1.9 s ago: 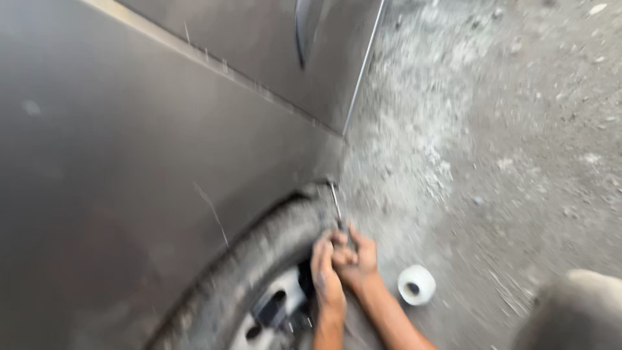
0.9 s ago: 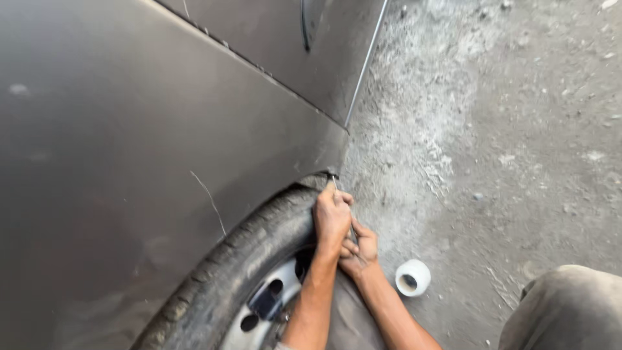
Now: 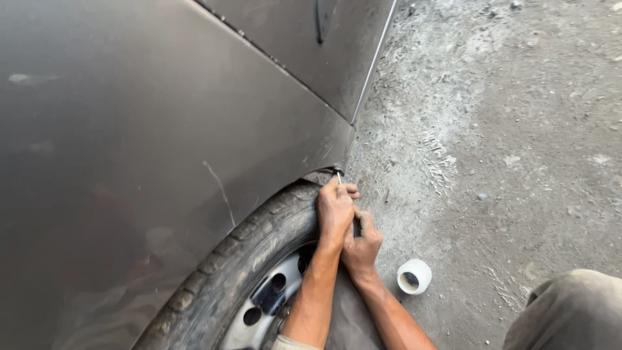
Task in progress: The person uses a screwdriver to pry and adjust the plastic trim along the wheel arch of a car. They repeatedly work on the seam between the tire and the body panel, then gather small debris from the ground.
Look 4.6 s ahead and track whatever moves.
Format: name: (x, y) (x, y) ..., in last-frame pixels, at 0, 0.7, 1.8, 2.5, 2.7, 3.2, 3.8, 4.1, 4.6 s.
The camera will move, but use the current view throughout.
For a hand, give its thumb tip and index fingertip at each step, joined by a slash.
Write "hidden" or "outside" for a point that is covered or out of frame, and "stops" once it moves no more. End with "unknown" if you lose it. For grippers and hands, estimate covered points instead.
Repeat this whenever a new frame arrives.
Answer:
black-handled screwdriver: (352, 212) (402, 209) (433, 222) (400, 186) (429, 178) (383, 187) (520, 229) (465, 219) (402, 223)
left hand: (341, 188)/(351, 188) (358, 197)/(338, 177) (339, 193)/(324, 188) (338, 232)/(308, 197) (293, 312)/(281, 290) outside outside outside outside
right hand: (352, 214)/(351, 210) (415, 208)/(408, 211) (446, 219)/(441, 221) (408, 184)/(413, 179) (441, 178)/(442, 169) (394, 188)/(386, 178) (510, 230)/(521, 229) (461, 220)/(468, 218) (412, 217)/(414, 221)

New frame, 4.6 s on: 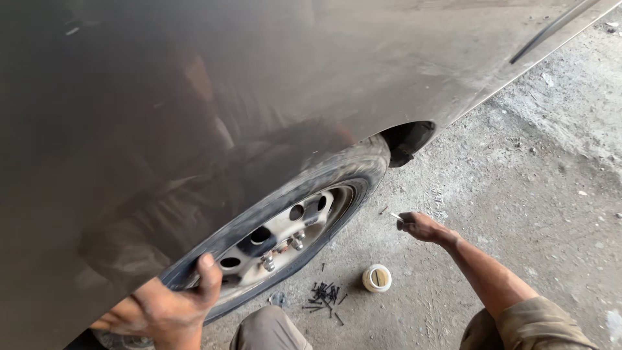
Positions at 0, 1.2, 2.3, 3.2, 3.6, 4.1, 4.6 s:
black-handled screwdriver: (401, 220) (388, 233) (393, 309) hidden hidden hidden hidden
left hand: (207, 256)/(122, 239) (276, 318)/(272, 306) (280, 309)/(274, 303) (295, 299)/(291, 293) (279, 307)/(279, 302) (258, 327)/(255, 318) (278, 320)/(273, 317)
right hand: (402, 223)/(398, 228) (394, 234)/(398, 236) (352, 290)/(340, 272) (335, 295)/(336, 289) (337, 296)/(337, 288) (355, 299)/(354, 294) (360, 310)/(362, 308)

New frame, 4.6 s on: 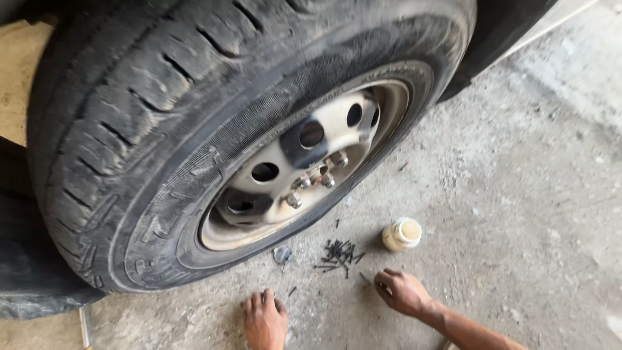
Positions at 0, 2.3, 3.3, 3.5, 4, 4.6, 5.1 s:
right hand: (378, 286)/(380, 284) (367, 262)/(363, 253) (391, 258)/(386, 252) (380, 267)/(372, 260) (326, 264)/(316, 257) (396, 290)/(390, 281) (363, 291)/(362, 249)

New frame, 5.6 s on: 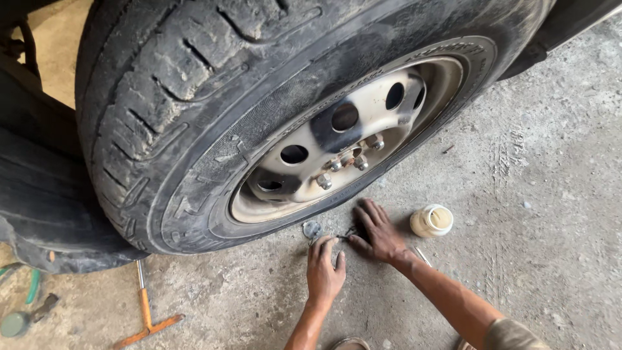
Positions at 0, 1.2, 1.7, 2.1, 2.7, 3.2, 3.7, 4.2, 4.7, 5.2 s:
bunch of black screws: (354, 233) (471, 232) (503, 220) (488, 218) hidden hidden (370, 255) (370, 255) (371, 248) (390, 265)
left hand: (341, 255)/(334, 241) (394, 239)/(391, 216) (411, 241)/(410, 235) (437, 204)/(439, 199) (427, 198)/(426, 201) (420, 202)/(419, 202) (373, 221)/(374, 222) (361, 259)/(359, 234) (353, 246)/(352, 240) (377, 254)/(387, 245)
right hand: (350, 239)/(358, 206) (488, 220)/(480, 212) (527, 209)/(509, 199) (512, 209)/(488, 205) (452, 223)/(450, 210) (460, 225)/(461, 205) (403, 240)/(402, 230) (407, 214)/(405, 207) (407, 250)/(403, 258) (398, 252)/(389, 253)

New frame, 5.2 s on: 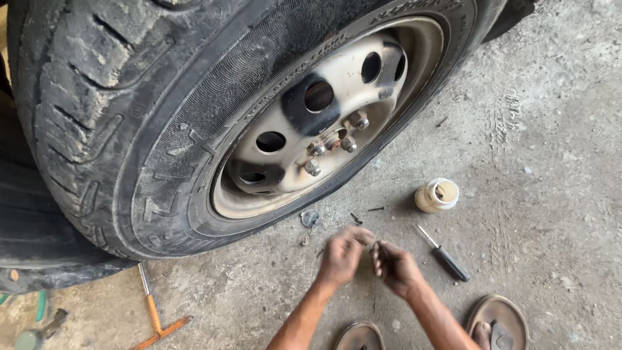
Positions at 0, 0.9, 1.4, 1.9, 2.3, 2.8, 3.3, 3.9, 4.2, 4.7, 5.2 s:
bunch of black screws: (377, 255) (339, 252) (316, 250) (311, 259) (307, 266) (307, 268) (307, 270) (298, 273) (293, 274) (284, 260) (325, 273)
left hand: (361, 245)/(371, 236) (359, 246)/(357, 247) (310, 248)/(315, 244) (329, 254)/(328, 251) (305, 259)/(309, 260) (351, 254)/(336, 246) (309, 258)/(313, 266) (316, 263)/(307, 264) (292, 266)/(297, 268) (296, 254)/(298, 260) (316, 258)/(322, 262)
right hand: (385, 240)/(376, 243) (436, 200)/(434, 195) (374, 254)/(383, 249) (385, 232)/(382, 225) (354, 240)/(352, 236) (347, 227)/(354, 229) (385, 217)/(379, 222) (366, 223)/(366, 225) (369, 228)/(359, 239) (345, 252)/(345, 252) (419, 225)/(403, 231)

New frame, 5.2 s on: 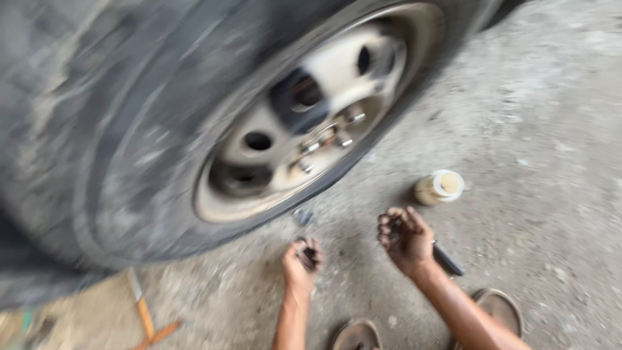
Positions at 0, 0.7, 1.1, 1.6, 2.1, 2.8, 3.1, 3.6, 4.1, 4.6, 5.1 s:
bunch of black screws: (309, 256) (366, 211) (332, 227) (321, 233) (329, 236) (324, 244) (326, 245) (394, 211) (476, 170) hidden hidden
left hand: (301, 240)/(306, 244) (347, 199)/(363, 199) (316, 215)/(332, 218) (305, 222)/(316, 227) (313, 225)/(327, 230) (314, 228)/(322, 237) (315, 229)/(322, 237) (404, 217)/(408, 218) (393, 180)/(395, 176) (388, 181)/(389, 180) (322, 209)/(305, 200)
right hand: (409, 208)/(392, 214) (412, 211)/(401, 208) (337, 234)/(341, 222) (334, 234)/(331, 218) (334, 245)/(329, 232) (395, 213)/(383, 207) (391, 217)/(378, 196) (395, 213)/(376, 213) (494, 160)/(477, 149) (458, 143)/(460, 136) (438, 151)/(437, 148)

